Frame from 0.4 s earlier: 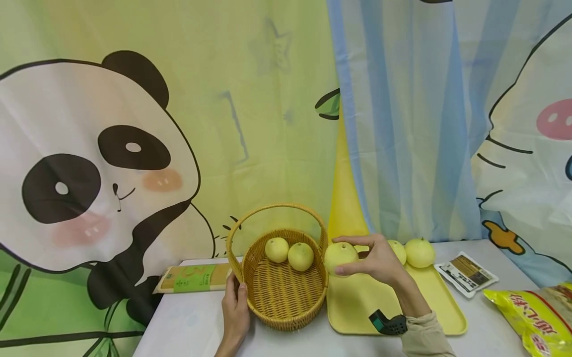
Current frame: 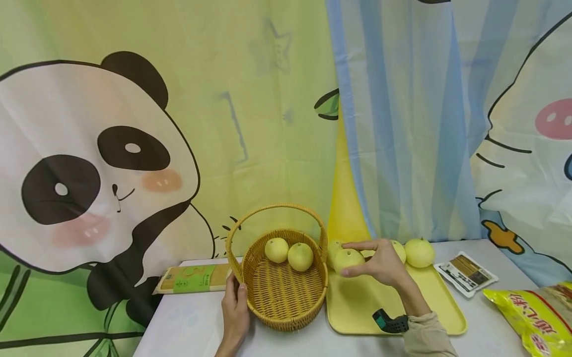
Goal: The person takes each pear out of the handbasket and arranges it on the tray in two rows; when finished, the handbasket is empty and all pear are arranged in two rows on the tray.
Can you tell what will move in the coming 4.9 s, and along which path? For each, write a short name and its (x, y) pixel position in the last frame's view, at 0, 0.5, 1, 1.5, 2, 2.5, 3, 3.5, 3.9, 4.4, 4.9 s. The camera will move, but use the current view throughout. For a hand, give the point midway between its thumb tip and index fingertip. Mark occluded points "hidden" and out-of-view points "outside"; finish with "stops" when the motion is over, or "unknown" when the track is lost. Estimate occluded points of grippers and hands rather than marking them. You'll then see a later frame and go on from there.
pale yellow pear: (349, 263) (344, 276) (343, 279) stops
pale yellow pear: (300, 257) (300, 257) (300, 257) (300, 257) (300, 257) (300, 257) (299, 257) (298, 256) (298, 258) (295, 261) (292, 265)
right hand: (341, 261) (336, 273) (336, 275) (335, 273) (329, 255) (282, 256) (280, 242) (284, 251) (284, 254) (285, 258) (283, 263)

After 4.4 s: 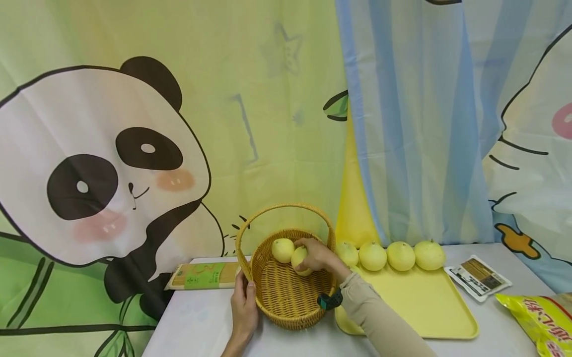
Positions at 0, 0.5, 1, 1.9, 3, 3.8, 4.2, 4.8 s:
pale yellow pear: (303, 261) (300, 265) (294, 265) (359, 263) (380, 281) stops
right hand: (293, 257) (291, 262) (282, 264) (351, 260) (375, 274) (372, 269) (350, 262) (282, 259)

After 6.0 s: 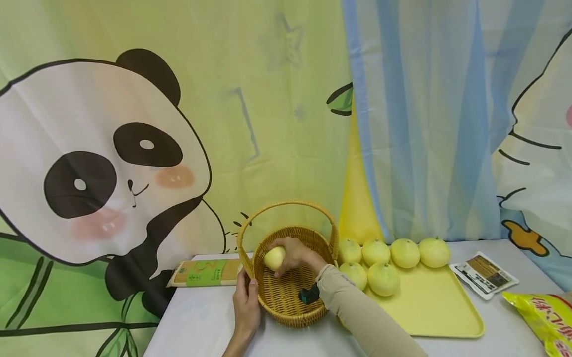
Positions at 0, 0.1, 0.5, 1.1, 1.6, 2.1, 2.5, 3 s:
pale yellow pear: (276, 259) (278, 260) (285, 260) (293, 257) (313, 255) (368, 255) (413, 261) (415, 271)
right hand: (269, 264) (270, 265) (277, 263) (284, 255) (305, 251) (364, 250) (403, 253) (408, 266)

